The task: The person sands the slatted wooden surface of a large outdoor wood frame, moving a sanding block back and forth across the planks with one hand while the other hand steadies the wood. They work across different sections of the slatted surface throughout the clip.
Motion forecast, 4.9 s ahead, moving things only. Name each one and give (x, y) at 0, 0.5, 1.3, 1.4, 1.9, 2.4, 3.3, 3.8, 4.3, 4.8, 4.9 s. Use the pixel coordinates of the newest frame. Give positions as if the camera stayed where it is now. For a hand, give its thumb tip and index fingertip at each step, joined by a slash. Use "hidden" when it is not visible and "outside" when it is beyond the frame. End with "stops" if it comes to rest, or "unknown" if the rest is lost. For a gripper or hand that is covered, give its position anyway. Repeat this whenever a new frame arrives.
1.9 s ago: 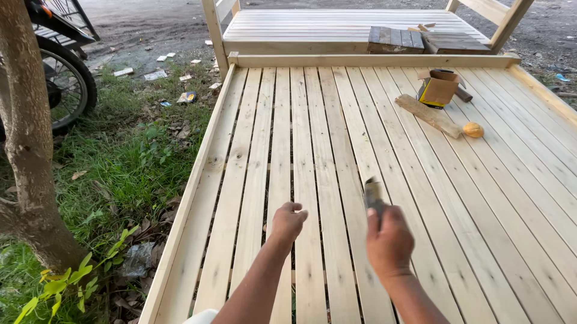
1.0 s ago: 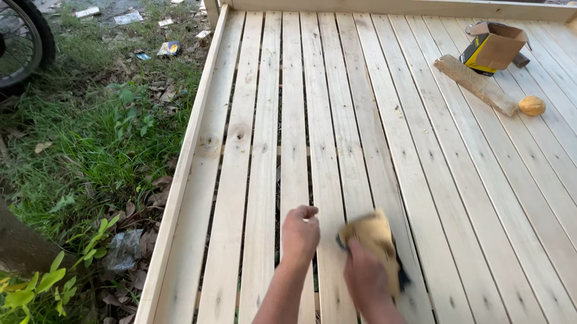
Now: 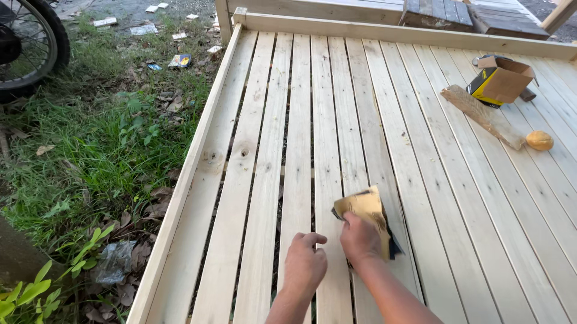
folded tan sandpaper: (365, 217) (360, 198) (352, 193) (348, 234) (345, 172) (342, 180) (346, 307) (349, 249) (356, 235) (352, 233) (367, 223)
left hand: (317, 249)/(323, 240) (324, 249)/(327, 239) (313, 242)/(314, 236) (312, 241)/(313, 234) (306, 239)/(307, 230) (302, 236)/(303, 227) (300, 225)/(305, 222) (314, 225)/(318, 222) (312, 228)/(316, 226) (308, 226)/(312, 224) (304, 232)/(308, 231)
right hand: (346, 223)/(345, 222) (343, 202)/(341, 202) (339, 205)/(345, 212) (342, 259)/(335, 250) (327, 186)/(328, 180) (326, 196)/(324, 191) (324, 284)/(321, 277) (332, 265)/(326, 254) (343, 259)/(336, 248) (337, 254)/(331, 244) (347, 241)/(342, 229)

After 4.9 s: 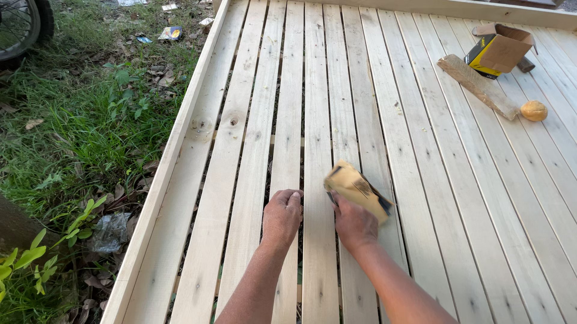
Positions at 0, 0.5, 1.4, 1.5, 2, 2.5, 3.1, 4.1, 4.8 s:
folded tan sandpaper: (357, 191) (368, 181) (371, 205) (369, 191) (364, 194) (361, 192) (364, 192) (397, 205) (396, 236)
left hand: (294, 198)/(298, 198) (308, 199)/(312, 198) (309, 202)/(317, 203) (308, 203)/(316, 204) (314, 205)/(321, 206) (324, 207)/(310, 189) (348, 215)/(325, 182) (343, 214)/(328, 194) (330, 202)/(324, 193)
right hand: (337, 208)/(333, 197) (344, 190)/(346, 188) (352, 227)/(347, 212) (350, 208)/(347, 195) (344, 213)/(340, 201) (340, 207)/(337, 194) (341, 209)/(339, 191) (370, 216)/(375, 207) (369, 241)/(378, 226)

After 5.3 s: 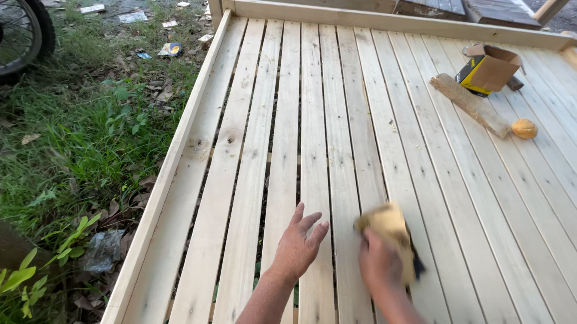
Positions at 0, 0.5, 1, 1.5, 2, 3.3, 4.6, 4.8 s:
folded tan sandpaper: (389, 237) (383, 204) (385, 215) (402, 252) (388, 267) (390, 268) (357, 231) (364, 180)
left hand: (326, 222)/(318, 214) (322, 220)/(320, 220) (326, 227)/(325, 227) (330, 233)/(326, 235) (334, 240)/(327, 239) (332, 242)/(327, 239) (325, 247)/(318, 234) (323, 245)/(320, 237)
right hand: (364, 238)/(365, 237) (357, 208)/(361, 201) (359, 216)/(360, 212) (375, 262)/(380, 256) (365, 271)/(370, 263) (372, 256)/(379, 251) (337, 242)/(336, 233) (339, 188)/(345, 191)

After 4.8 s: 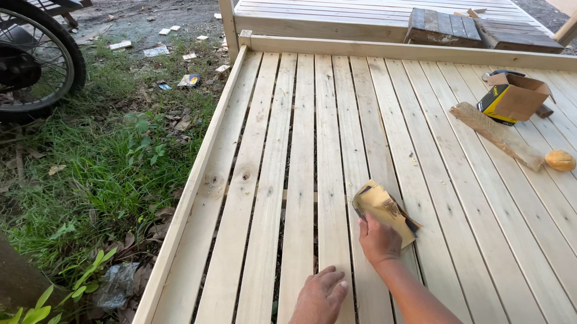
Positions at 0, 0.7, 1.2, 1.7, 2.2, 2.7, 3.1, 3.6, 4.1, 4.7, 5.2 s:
folded tan sandpaper: (385, 212) (386, 216) (439, 302) (440, 300) (448, 287) (461, 262) (481, 271) (443, 301) (470, 299) (517, 289) (520, 307)
left hand: (343, 286)/(339, 275) (339, 279)/(334, 270) (338, 285)/(336, 276) (331, 285)/(330, 276) (328, 283)/(327, 277) (325, 284)/(325, 277) (325, 283)/(325, 277) (329, 284)/(329, 277) (330, 284)/(329, 276) (324, 281)/(325, 274) (364, 290)/(347, 251)
right hand: (359, 220)/(365, 224) (354, 222)/(365, 193) (401, 305)/(406, 275) (406, 309)/(407, 282) (414, 290)/(419, 264) (430, 256)/(436, 233) (445, 261)/(451, 238) (413, 311)/(407, 284) (443, 303)/(443, 276) (480, 277)/(498, 273) (481, 297)/(495, 289)

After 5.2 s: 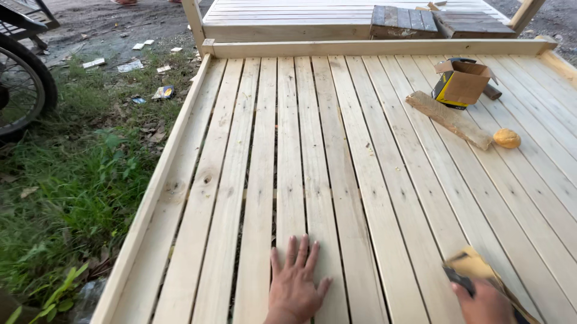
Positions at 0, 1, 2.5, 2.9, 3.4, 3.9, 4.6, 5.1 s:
folded tan sandpaper: (482, 281) (457, 234) (452, 221) (506, 279) (502, 254) (498, 243) (529, 304) (520, 277)
left hand: (328, 278)/(313, 242) (333, 242)/(319, 213) stops
right hand: (447, 275)/(460, 266) (430, 232)/(440, 231) (424, 213)/(431, 208) (475, 276)/(486, 266) (477, 256)/(487, 244) (470, 249)/(477, 242) (492, 307)/(496, 283) (484, 265)/(492, 240)

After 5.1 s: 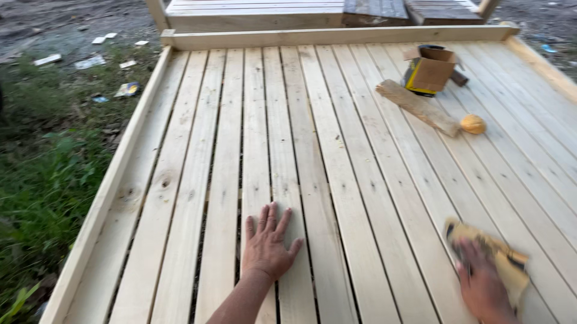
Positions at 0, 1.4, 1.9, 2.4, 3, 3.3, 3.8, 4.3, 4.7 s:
folded tan sandpaper: (487, 261) (490, 307) (464, 270) (449, 236) (393, 234) (388, 269) (326, 276) (315, 256) (303, 205)
left hand: (302, 240)/(288, 208) (360, 272)/(331, 234) (362, 272)/(333, 234) (362, 273)/(333, 236) (348, 263)/(335, 233) (320, 274)/(316, 239) (248, 239)/(234, 211) stops
right hand: (454, 251)/(461, 226) (457, 315)/(453, 288) (435, 272)/(432, 249) (415, 237)/(421, 211) (367, 240)/(367, 217) (365, 278)/(358, 259) (318, 271)/(298, 271) (304, 280)/(287, 255) (283, 218)/(277, 203)

